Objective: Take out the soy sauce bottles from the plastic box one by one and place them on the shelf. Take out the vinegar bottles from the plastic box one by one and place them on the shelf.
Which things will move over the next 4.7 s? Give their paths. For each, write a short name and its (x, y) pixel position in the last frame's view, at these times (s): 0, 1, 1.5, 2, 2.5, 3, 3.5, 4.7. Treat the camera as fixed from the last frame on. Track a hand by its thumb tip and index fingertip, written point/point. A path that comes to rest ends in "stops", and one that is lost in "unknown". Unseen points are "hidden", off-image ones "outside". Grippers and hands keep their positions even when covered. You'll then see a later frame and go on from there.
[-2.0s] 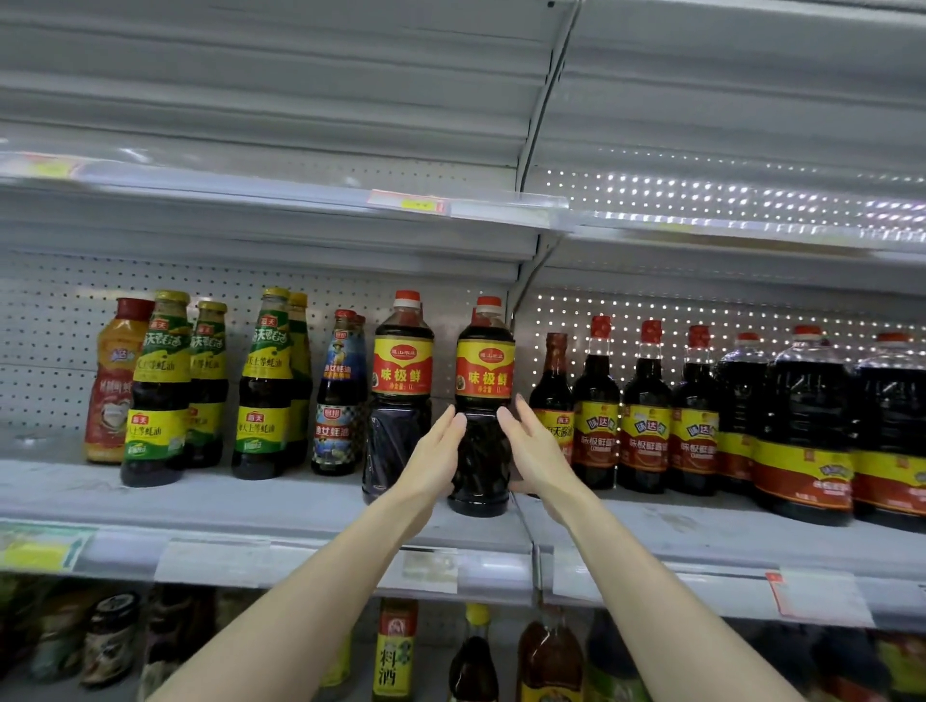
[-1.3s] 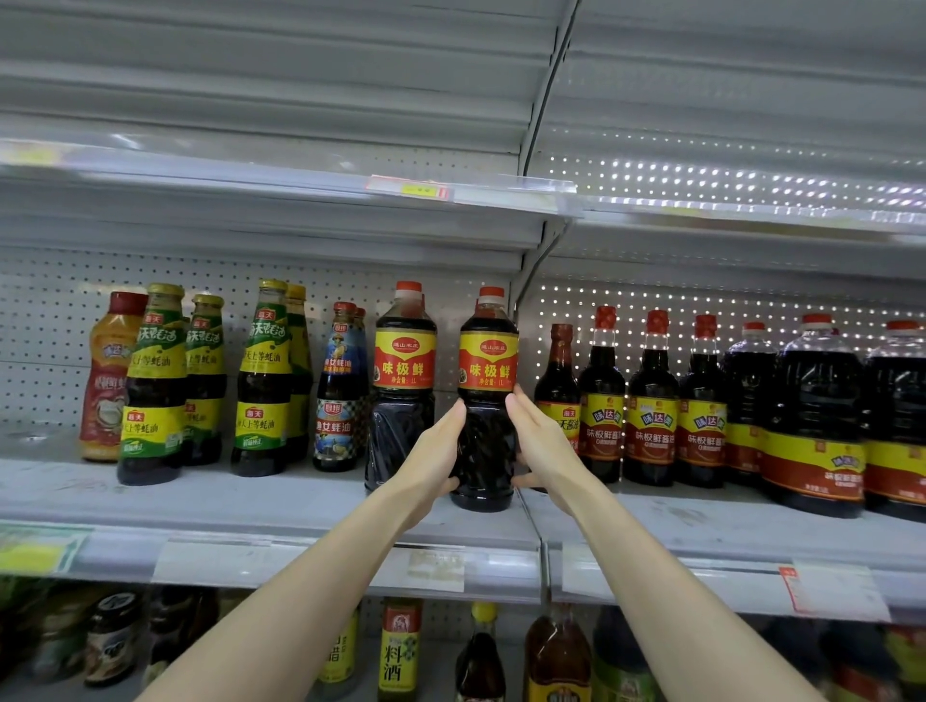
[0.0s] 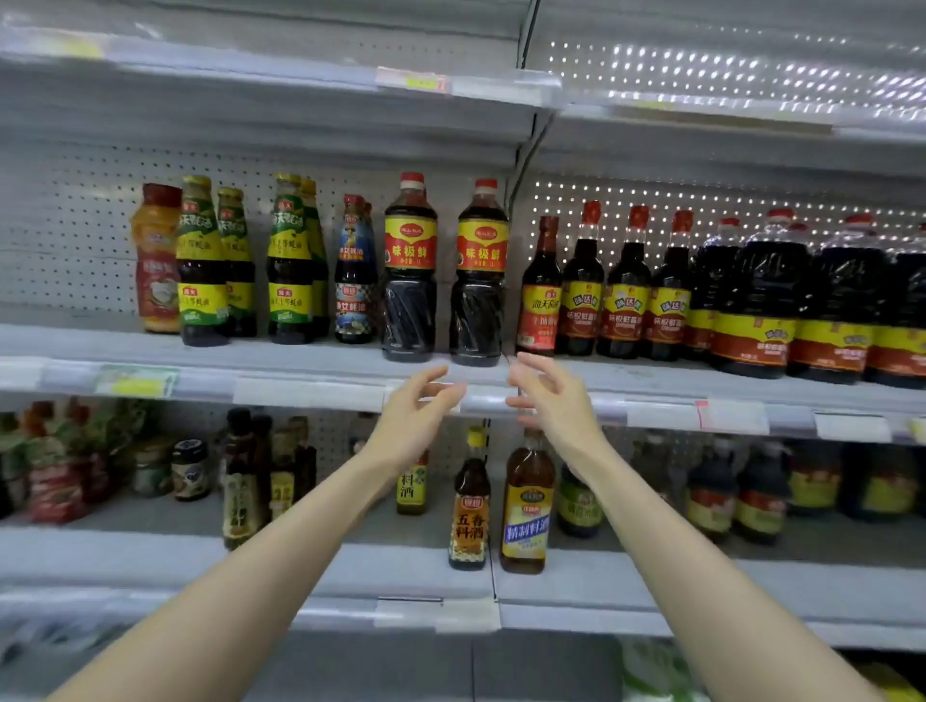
vinegar jug with green label: hidden outside outside outside outside outside outside (865, 555)
left hand: (463, 379)/(450, 360) outside outside outside outside outside outside/(620, 614) (878, 567)/(807, 494)
right hand: (512, 364)/(513, 352) outside outside outside outside outside (630, 509)/(692, 600) (836, 436)/(854, 462)

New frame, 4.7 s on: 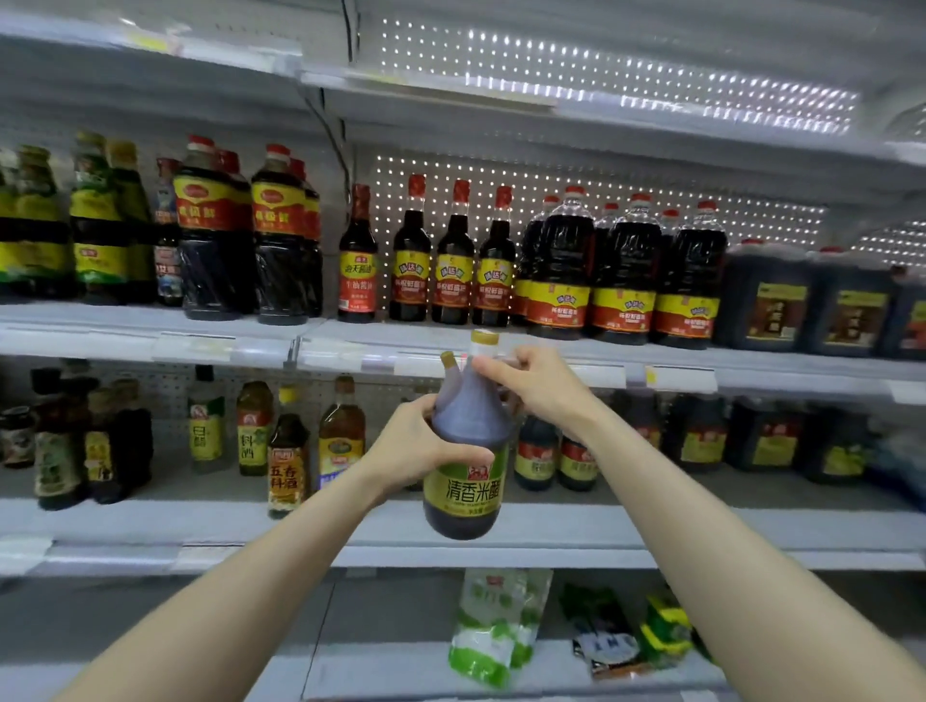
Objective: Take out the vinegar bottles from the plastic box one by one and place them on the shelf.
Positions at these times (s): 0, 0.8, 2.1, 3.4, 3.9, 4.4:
vinegar jug with green label: (469, 441) (512, 480) (499, 484) (493, 470) stops
left hand: (492, 453)/(473, 406) (528, 494)/(497, 463) (487, 479)/(475, 465) (479, 467)/(472, 456) stops
right hand: (475, 355)/(496, 377) (513, 435)/(516, 430) (516, 474)/(517, 466) (510, 465)/(511, 457) stops

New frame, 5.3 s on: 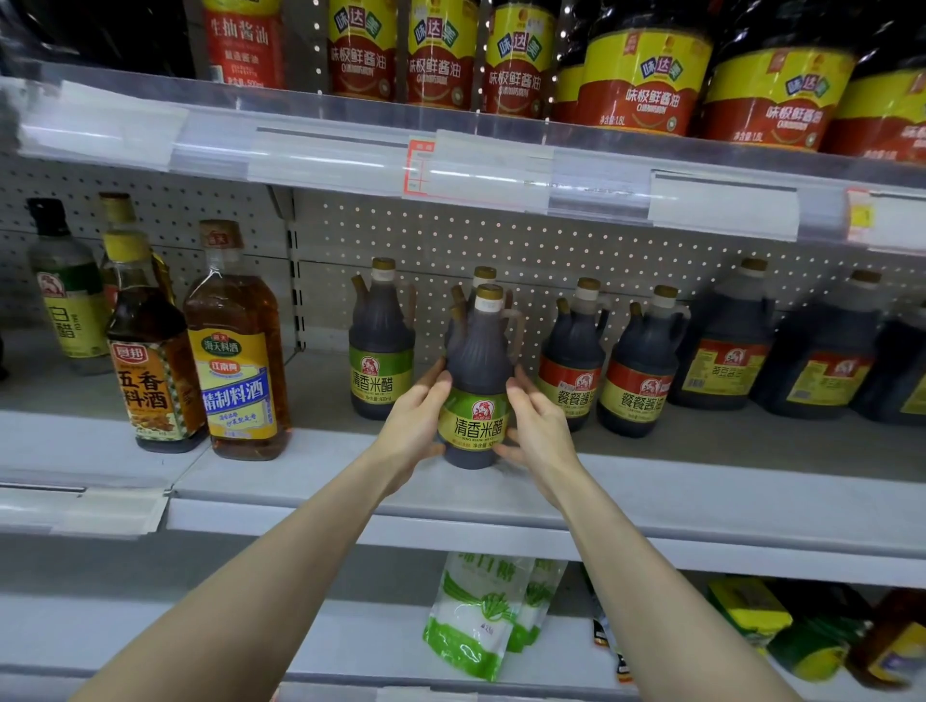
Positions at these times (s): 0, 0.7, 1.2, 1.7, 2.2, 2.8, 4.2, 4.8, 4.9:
vinegar jug with green label: hidden hidden hidden hidden outside outside outside (61, 622) (4, 573)
left hand: (448, 373)/(445, 358) (452, 367)/(430, 347) unknown
right hand: (507, 382)/(510, 371) (514, 367)/(528, 352) (413, 249)/(452, 204) unknown

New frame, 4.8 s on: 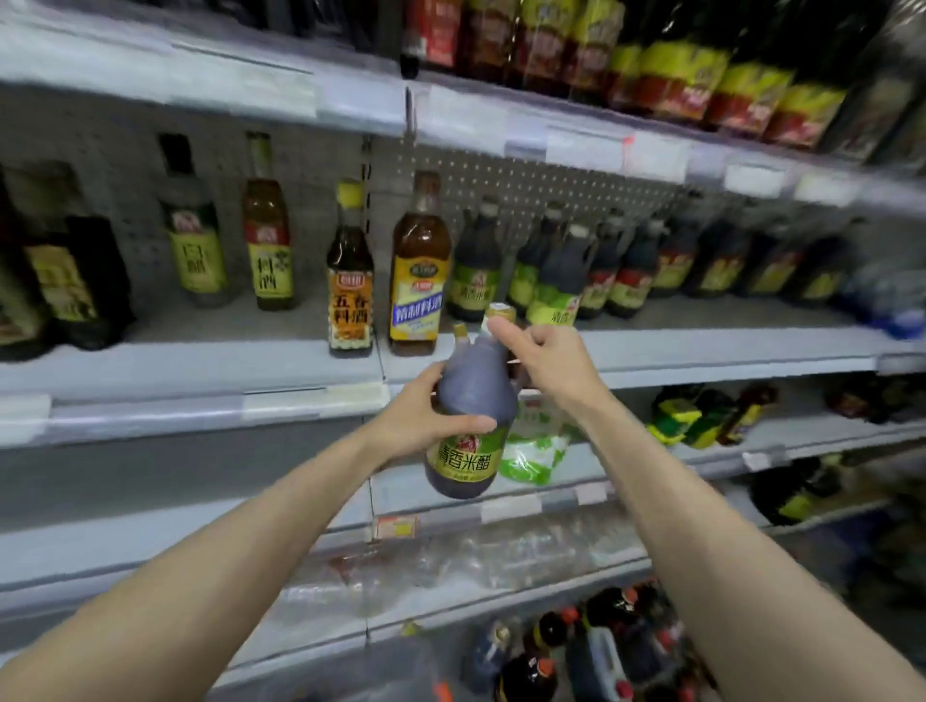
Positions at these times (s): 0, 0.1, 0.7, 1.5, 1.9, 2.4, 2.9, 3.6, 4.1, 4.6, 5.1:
vinegar jug with green label: (475, 408) (491, 372) (600, 309) (557, 283) (519, 280) (518, 277) (513, 281) (508, 273) stops
left hand: (491, 428)/(471, 369) (520, 390)/(487, 328) (636, 323)/(583, 270) (575, 295)/(527, 262) (540, 286)/(483, 266) (529, 285)/(498, 269) (509, 273)/(477, 257) (503, 266)/(477, 262) (502, 263)/(481, 250) stops
right hand: (487, 316)/(524, 360) (509, 265)/(547, 319) (635, 210)/(637, 243) (569, 217)/(592, 229) (523, 220)/(539, 228) (530, 225)/(533, 224) (537, 265)/(531, 259) (532, 264)/(525, 257) (527, 261)/(522, 251) stops

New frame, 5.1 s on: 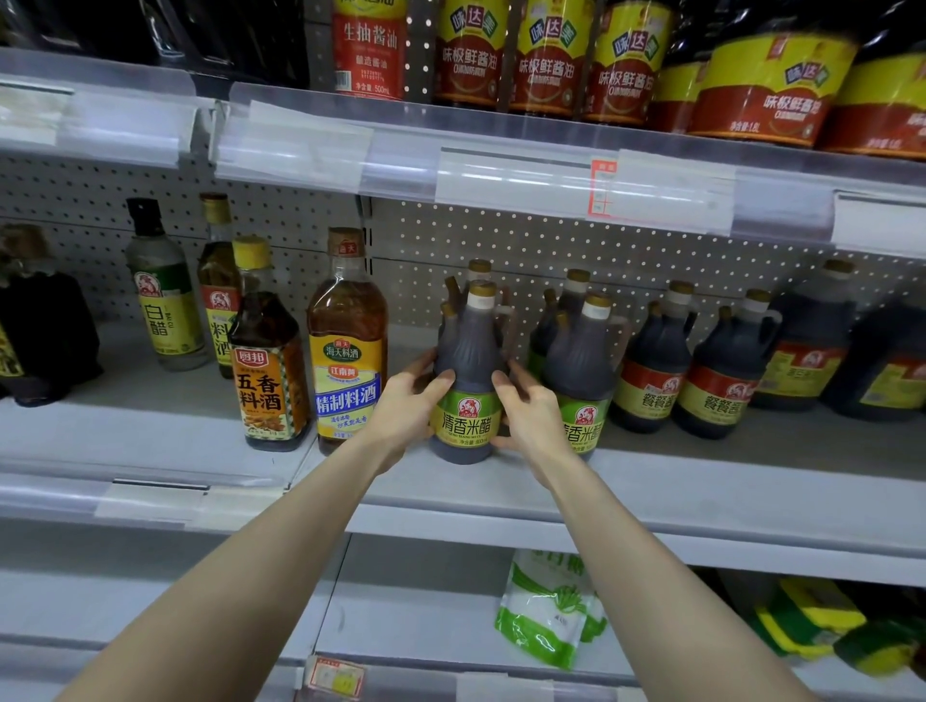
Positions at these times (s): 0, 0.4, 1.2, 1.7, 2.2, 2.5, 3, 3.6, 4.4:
left hand: (451, 370)/(439, 347) (450, 371)/(441, 348) (444, 383)/(416, 355) (294, 594)/(266, 517) outside outside outside outside outside
right hand: (497, 370)/(501, 353) (496, 371)/(500, 353) (507, 376)/(521, 357) (408, 519)/(420, 480) outside outside outside outside outside

